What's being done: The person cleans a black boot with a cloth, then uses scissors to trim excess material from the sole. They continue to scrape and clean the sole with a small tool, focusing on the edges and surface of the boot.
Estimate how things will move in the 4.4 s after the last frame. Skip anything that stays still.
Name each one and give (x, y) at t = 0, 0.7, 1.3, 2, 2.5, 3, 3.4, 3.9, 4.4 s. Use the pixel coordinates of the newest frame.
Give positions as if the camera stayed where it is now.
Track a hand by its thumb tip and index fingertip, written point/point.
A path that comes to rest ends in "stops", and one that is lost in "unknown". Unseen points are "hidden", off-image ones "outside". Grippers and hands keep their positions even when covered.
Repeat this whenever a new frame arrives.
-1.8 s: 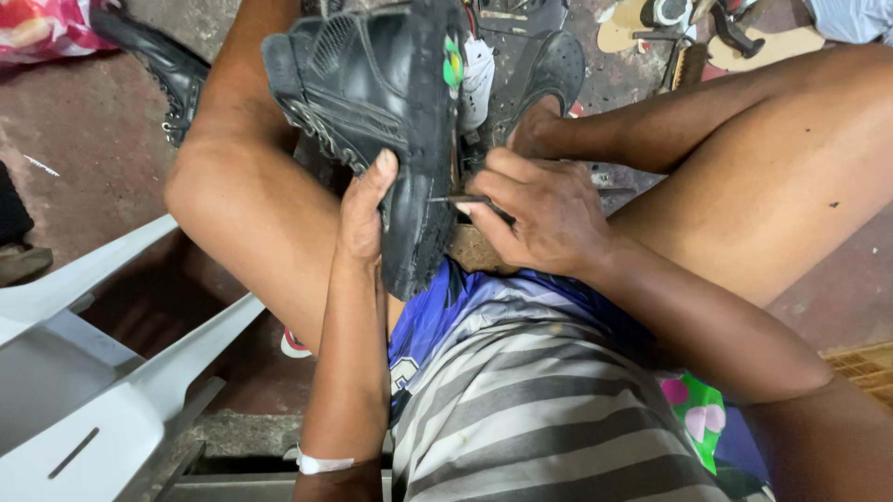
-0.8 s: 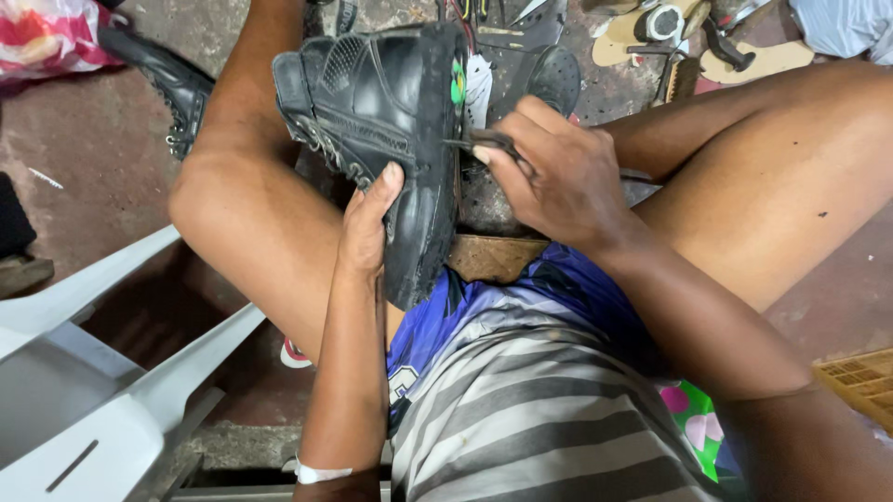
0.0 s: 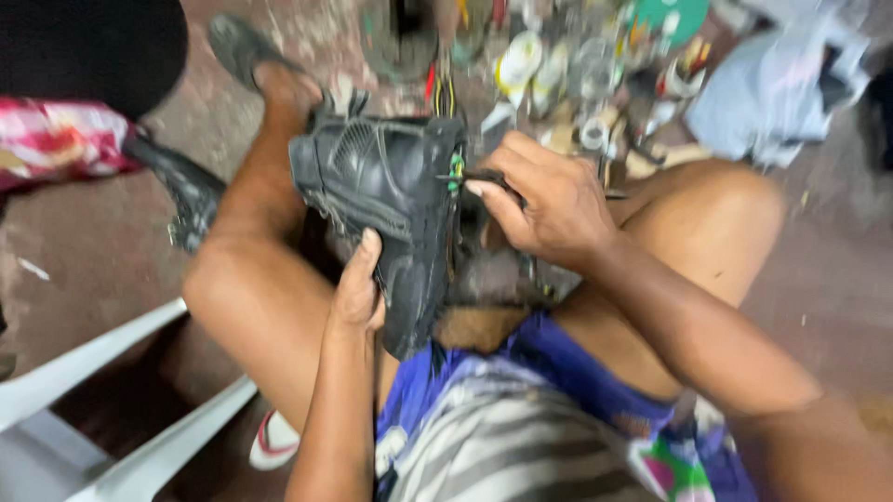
black leather boot: (391, 216) (394, 203) (384, 210) (385, 203) (384, 201) (381, 199) (381, 200) (385, 206) (380, 199)
metal scissors: (509, 184) (494, 158) (499, 184) (502, 181) (495, 200) (497, 177) (494, 182) (484, 211) (481, 188)
left hand: (376, 239)/(407, 220) (392, 211)/(404, 191) (389, 210)/(400, 192) (388, 213)/(396, 193) (388, 209)/(394, 188) (388, 211)/(395, 194) (376, 206)/(398, 194) (372, 204)/(397, 196) (381, 207)/(394, 191)
right hand: (477, 190)/(490, 179) (469, 162)/(470, 149) (467, 192)/(471, 177) (461, 186)/(468, 172) (460, 205)/(461, 190) (467, 181)/(477, 173) (458, 184)/(461, 173) (452, 218)/(451, 205) (447, 196)/(455, 184)

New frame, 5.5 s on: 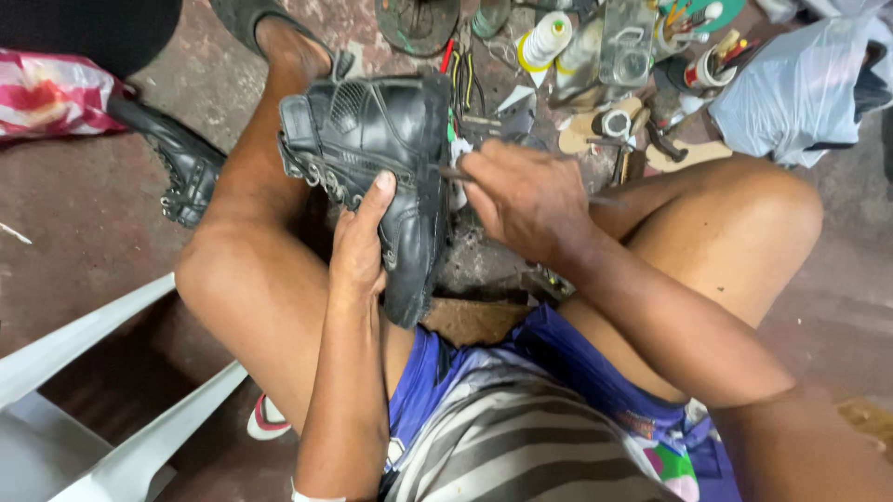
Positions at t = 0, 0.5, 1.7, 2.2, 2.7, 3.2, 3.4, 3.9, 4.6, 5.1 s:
black leather boot: (384, 174) (383, 172) (381, 170) (386, 171) (391, 169) (395, 180) (404, 181) (419, 185) (395, 169) (413, 207)
metal scissors: (495, 183) (494, 200) (480, 199) (486, 177) (486, 206) (491, 202) (495, 193) (500, 207) (491, 203) (500, 232)
left hand: (389, 185)/(405, 176) (375, 178)/(400, 169) (378, 175)/(397, 166) (382, 184)/(398, 167) (385, 175)/(400, 159) (386, 177)/(408, 171) (395, 184)/(419, 187) (408, 182)/(432, 190) (385, 179)/(413, 173) (392, 196)/(419, 213)
right hand: (464, 186)/(478, 182) (462, 206)/(467, 192) (453, 210)/(451, 191) (459, 185)/(465, 173) (457, 214)/(466, 204) (457, 215)/(460, 200) (467, 208)/(472, 195) (451, 234)/(482, 208) (463, 212)/(470, 196) (451, 272)/(479, 225)

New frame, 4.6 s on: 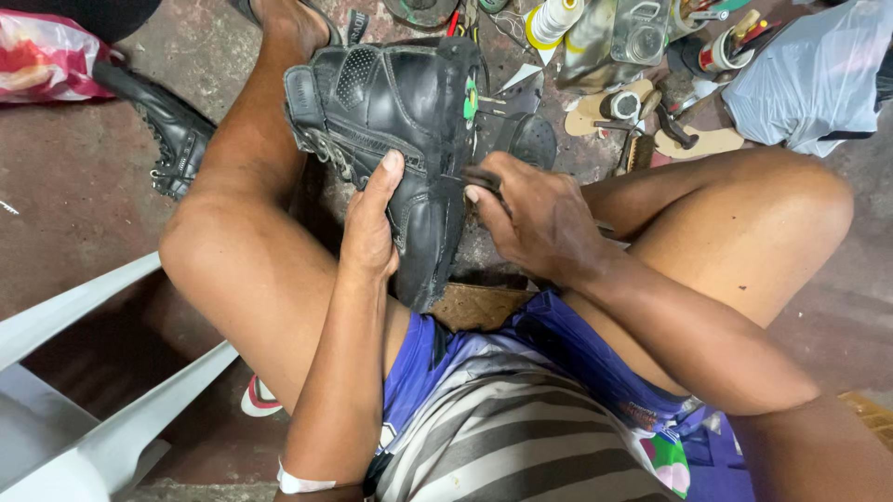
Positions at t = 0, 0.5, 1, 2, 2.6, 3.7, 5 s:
black leather boot: (402, 149) (420, 189) (400, 205) (398, 195) (367, 169) (349, 158) (355, 157)
metal scissors: (502, 187) (512, 217) (485, 233) (489, 222) (476, 215) (477, 203) (481, 206)
left hand: (392, 159)/(421, 154) (399, 177)/(426, 196) (386, 193)/(415, 214) (374, 186)/(417, 192) (369, 183)/(381, 164) (359, 175)/(365, 155) (365, 178)/(371, 157)
right hand: (473, 195)/(480, 179) (460, 258)/(490, 209) (426, 268)/(466, 234) (430, 259)/(471, 228) (445, 219)/(457, 207) (448, 206)/(454, 194) (448, 211)/(455, 202)

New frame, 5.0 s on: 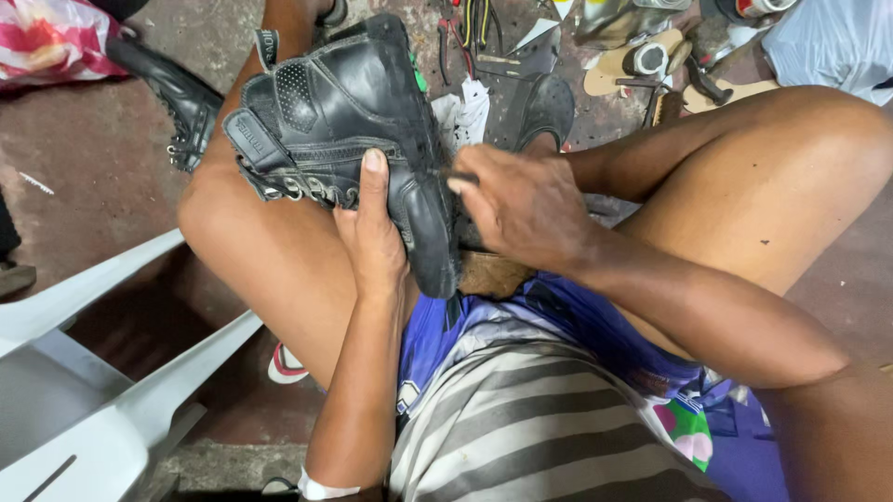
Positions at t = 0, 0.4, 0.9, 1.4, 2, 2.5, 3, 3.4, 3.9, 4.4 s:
black leather boot: (363, 139) (366, 142) (394, 157) (405, 158) (399, 148) (409, 157) (411, 167) (392, 151) (372, 143) (364, 137)
metal scissors: (495, 181) (496, 192) (506, 173) (508, 179) (504, 199) (500, 192) (497, 189) (496, 182) (495, 189) (492, 192)
left hand: (374, 160)/(380, 137) (371, 151)/(381, 131) (393, 156)/(410, 144) (406, 162)/(417, 150) (397, 156)/(415, 148) (402, 159)/(425, 168) (393, 160)/(425, 175) (376, 152)/(408, 152) (371, 150)/(382, 130) (371, 155)/(378, 133)
right hand: (461, 189)/(468, 178) (462, 205)/(465, 185) (475, 189)/(481, 177) (472, 200)/(482, 187) (470, 222)/(477, 205) (445, 220)/(481, 186) (456, 204)/(479, 191) (461, 189)/(482, 185) (463, 195)/(472, 175) (454, 198)/(466, 181)

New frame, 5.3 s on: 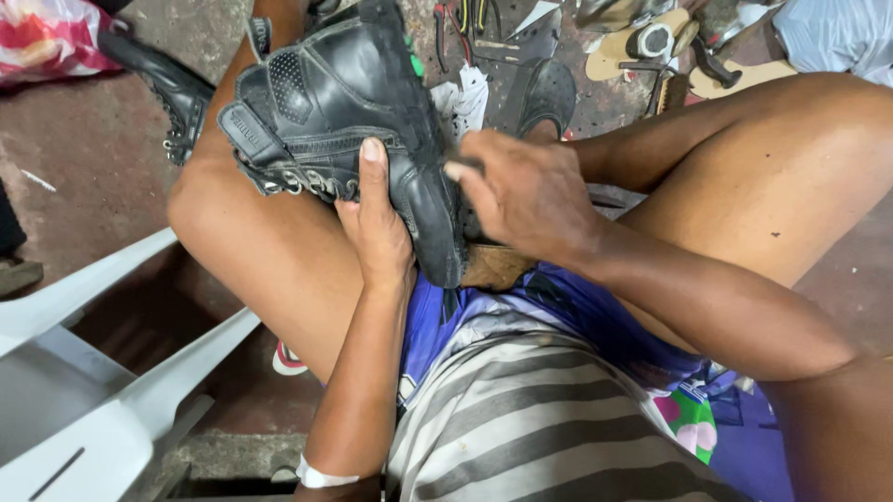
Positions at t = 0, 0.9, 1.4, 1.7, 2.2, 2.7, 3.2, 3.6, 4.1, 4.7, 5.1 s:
black leather boot: (360, 132) (368, 128) (380, 130) (391, 147) (399, 147) (405, 152) (401, 155) (399, 146) (407, 130) (366, 88) (408, 91)
metal scissors: (497, 172) (501, 180) (504, 164) (511, 146) (519, 148) (545, 104) (553, 141) (557, 126) (547, 131) (715, 40) (808, 23)
left hand: (371, 152)/(381, 132) (379, 139)/(386, 116) (388, 145)/(394, 124) (398, 153)/(406, 135) (400, 158)/(408, 136) (411, 168)/(414, 145) (419, 178)/(407, 144) (401, 170)/(409, 141) (397, 140)/(416, 117) (368, 75)/(390, 76) (416, 78)/(418, 88)
right hand: (456, 174)/(467, 162) (457, 185)/(465, 169) (468, 169)/(478, 155) (473, 154)/(485, 136) (478, 153)/(487, 137) (503, 102)/(520, 96) (505, 147)/(521, 135) (505, 126)/(515, 110) (484, 137)/(499, 119) outside (786, 33)/(764, 55)

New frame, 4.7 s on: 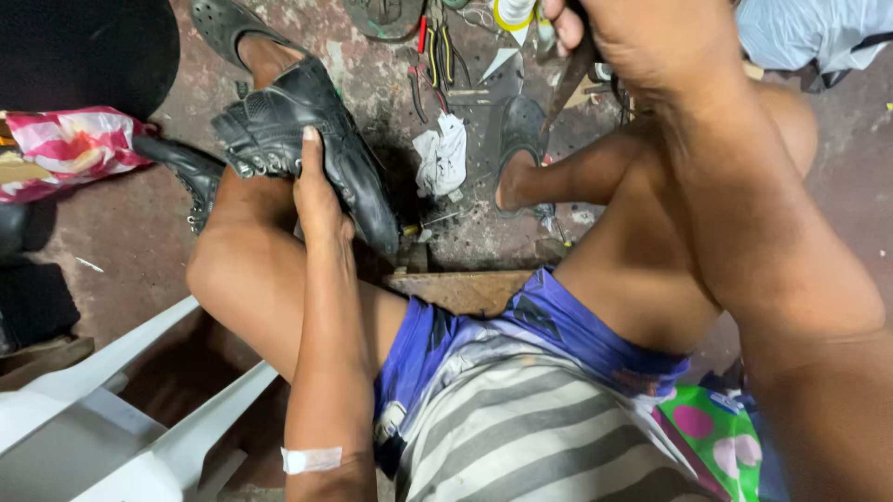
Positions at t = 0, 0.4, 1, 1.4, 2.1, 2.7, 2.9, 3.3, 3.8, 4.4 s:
black leather boot: (314, 146) (367, 140) (381, 139) stops
metal scissors: (575, 70) (686, 36) (692, 125) (684, 246) (601, 240) (581, 118) (572, 129) (564, 135) (554, 142) (568, 142)
small gray cloth: hidden hidden hidden hidden hidden (539, 149) (531, 139) (533, 137) (523, 139) (540, 126)
left hand: (311, 135)/(337, 132) (371, 128)/(378, 136) (382, 147)/(364, 160) (476, 186)/(470, 171) (509, 163)/(512, 166) (537, 137)/(541, 136) (519, 126)/(525, 123) (540, 128)/(540, 131) (524, 121)/(530, 134) (542, 118)/(546, 128)
right hand: outside/(551, 25) (669, 47)/(657, 68) (673, 108)/(670, 108) (658, 235)/(678, 224) (581, 230)/(590, 218) (557, 120)/(562, 88) (555, 113)/(558, 104) (558, 115)/(554, 106) (545, 123)/(552, 118) (562, 113)/(571, 106)

